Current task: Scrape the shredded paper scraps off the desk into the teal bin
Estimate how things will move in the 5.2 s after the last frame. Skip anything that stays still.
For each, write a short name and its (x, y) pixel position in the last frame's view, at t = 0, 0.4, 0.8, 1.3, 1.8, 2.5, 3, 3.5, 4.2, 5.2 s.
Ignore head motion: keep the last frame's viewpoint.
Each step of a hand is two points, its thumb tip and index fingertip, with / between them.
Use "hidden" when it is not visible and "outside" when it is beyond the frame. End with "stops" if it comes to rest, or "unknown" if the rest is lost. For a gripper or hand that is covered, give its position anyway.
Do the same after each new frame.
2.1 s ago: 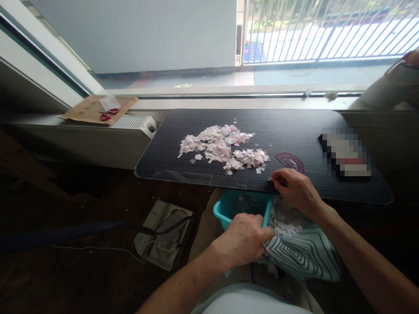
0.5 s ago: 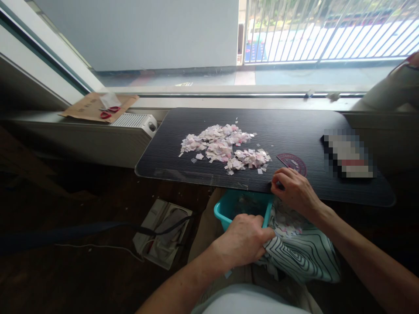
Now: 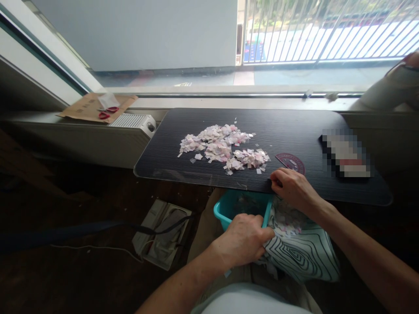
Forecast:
teal plastic bin: (241, 209) (242, 209) (242, 209) (241, 209) (241, 209) (226, 207) (228, 208) (233, 213) (226, 212) (227, 209)
black-and-white patterned bag: (301, 247) (301, 248) (301, 249) (300, 247) (300, 247) (283, 235) (281, 237) (284, 239) (281, 238) (284, 241)
pink translucent protractor: (291, 162) (291, 162) (291, 162) (291, 162) (291, 162) (291, 162) (291, 162) (286, 158) (277, 167) (260, 176)
left hand: (263, 247)/(264, 239) (263, 248)/(264, 240) (263, 248)/(264, 240) (261, 246)/(263, 239) (262, 248)/(263, 240) (248, 233)/(250, 232) (249, 237)/(252, 234) (254, 251)/(254, 247) (249, 248)/(246, 245) (248, 244)/(248, 241)
right hand: (276, 180)/(273, 183) (276, 181)/(273, 183) (275, 180)/(270, 182) (280, 182)/(273, 182) (266, 168)/(262, 172) (279, 193)/(275, 191) (295, 188)/(288, 186) (286, 163)/(292, 156) (287, 173)/(280, 162) (268, 180)/(264, 177)

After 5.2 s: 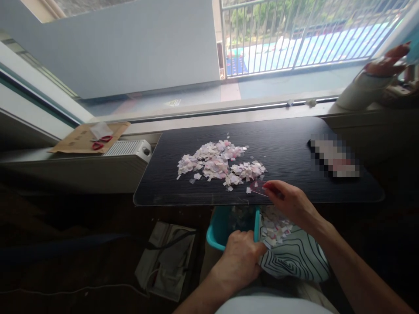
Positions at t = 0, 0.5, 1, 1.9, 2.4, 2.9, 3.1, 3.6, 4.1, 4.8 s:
teal plastic bin: (232, 226) (233, 226) (233, 225) (233, 224) (229, 225) (228, 225) (227, 225) (228, 225) (228, 226) (218, 227)
black-and-white patterned bag: (293, 251) (292, 250) (293, 250) (293, 252) (289, 248) (285, 247) (285, 247) (286, 246) (285, 246) (273, 241)
pink translucent protractor: (260, 188) (255, 189) (264, 185) (249, 201) (242, 187) (237, 185) (234, 185) (239, 187) (237, 197) (271, 182)
left hand: (259, 260)/(259, 257) (260, 260)/(259, 256) (260, 259)/(259, 256) (263, 261)/(263, 254) (256, 259)/(256, 253) (256, 257)/(255, 251) (256, 257)/(256, 250) (257, 257)/(256, 251) (256, 259)/(257, 251) (239, 252)/(243, 252)
right hand: (268, 191)/(264, 189) (262, 190)/(259, 188) (268, 186)/(266, 184) (258, 202)/(254, 201) (250, 189)/(244, 188) (243, 187)/(239, 186) (241, 187)/(237, 188) (246, 190)/(241, 189) (244, 197)/(239, 199) (280, 184)/(274, 182)

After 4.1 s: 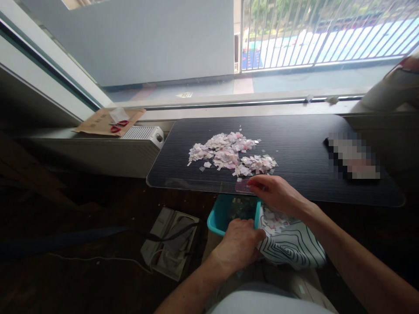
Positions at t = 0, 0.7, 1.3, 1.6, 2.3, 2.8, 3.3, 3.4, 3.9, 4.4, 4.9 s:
teal plastic bin: (233, 215) (224, 214) (222, 214) (222, 213) (224, 213) (226, 214) (226, 214) (226, 214) (221, 214) (222, 214) (225, 214)
black-and-white patterned bag: (290, 240) (277, 233) (277, 231) (277, 230) (279, 231) (281, 233) (281, 233) (282, 233) (274, 230) (277, 232) (281, 234)
pink translucent protractor: (245, 187) (281, 177) (276, 177) (282, 181) (281, 186) (281, 191) (279, 186) (281, 192) (261, 178) (252, 175) (257, 174)
left hand: (259, 248)/(260, 241) (243, 240)/(247, 240) (241, 238)/(246, 238) (243, 236)/(247, 238) (244, 238)/(248, 239) (247, 239)/(250, 240) (247, 239)/(250, 239) (248, 239)/(251, 239) (242, 238)/(245, 236) (244, 242)/(247, 238) (248, 244)/(250, 239)
right hand: (253, 187)/(248, 189) (291, 178)/(285, 176) (289, 180)/(282, 179) (297, 185)/(290, 184) (295, 190)/(290, 191) (292, 194)/(287, 194) (294, 191)/(290, 192) (292, 193)/(291, 196) (270, 181)/(266, 180) (260, 178)/(257, 178) (260, 175)/(259, 176)

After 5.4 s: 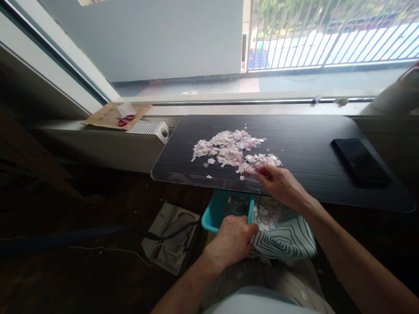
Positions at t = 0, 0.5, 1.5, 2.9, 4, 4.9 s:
pink translucent protractor: (254, 174) (299, 171) (292, 170) (247, 175) (242, 170) (236, 182)
right hand: (261, 176)/(259, 177) (320, 164)/(322, 155) (292, 176)/(300, 169) (254, 177)/(248, 171) (247, 175)/(240, 170) (244, 182)/(237, 179)

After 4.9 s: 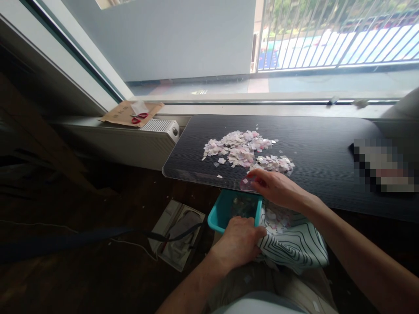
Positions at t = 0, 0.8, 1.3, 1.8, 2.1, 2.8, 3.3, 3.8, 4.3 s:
teal plastic bin: (235, 211) (208, 214) (190, 215) (175, 214) (183, 212) (219, 209) (211, 209) stops
black-and-white patterned bag: (292, 240) (261, 232) (243, 225) (224, 221) (231, 225) (273, 229) (265, 227) (261, 226) (260, 225)
pink translucent protractor: (247, 182) (254, 176) (238, 176) (226, 182) (233, 190) (261, 167) (266, 172) (259, 184) (265, 175)
left hand: (260, 244)/(260, 239) (229, 242)/(231, 242) (211, 238)/(215, 238) (192, 237)/(199, 238) (202, 237)/(207, 239) (241, 235)/(243, 237) (233, 232)/(237, 234) (228, 233)/(234, 234) (229, 232)/(233, 234)
right hand: (257, 183)/(249, 180) (261, 175)/(257, 175) (245, 175)/(241, 172) (234, 181)/(231, 180) (245, 192)/(240, 190) (268, 172)/(262, 170) (273, 175)/(268, 172) (269, 186)/(264, 183) (273, 179)/(270, 175)

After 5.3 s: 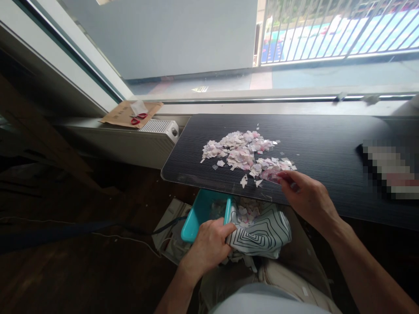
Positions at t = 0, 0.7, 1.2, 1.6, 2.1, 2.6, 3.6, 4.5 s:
teal plastic bin: (207, 215) (207, 214) (207, 214) (206, 214) (204, 214) (202, 214) (230, 216) (239, 216)
black-and-white patterned bag: (259, 231) (260, 231) (260, 231) (259, 230) (256, 228) (255, 228) (284, 249) (294, 255)
pink translucent protractor: (273, 176) (268, 179) (277, 176) (257, 183) (251, 178) (255, 193) (257, 176) (265, 183)
left hand: (228, 238)/(231, 241) (229, 238)/(232, 240) (230, 238)/(233, 240) (228, 238)/(232, 239) (224, 237)/(228, 238) (223, 237)/(228, 239) (249, 251)/(251, 248) (259, 254)/(259, 250)
right hand: (281, 181)/(277, 177) (277, 185)/(273, 181) (283, 180)/(281, 177) (265, 186)/(262, 182) (264, 182)/(258, 179) (267, 196)/(262, 194) (268, 179)/(260, 174) (275, 186)/(269, 182)

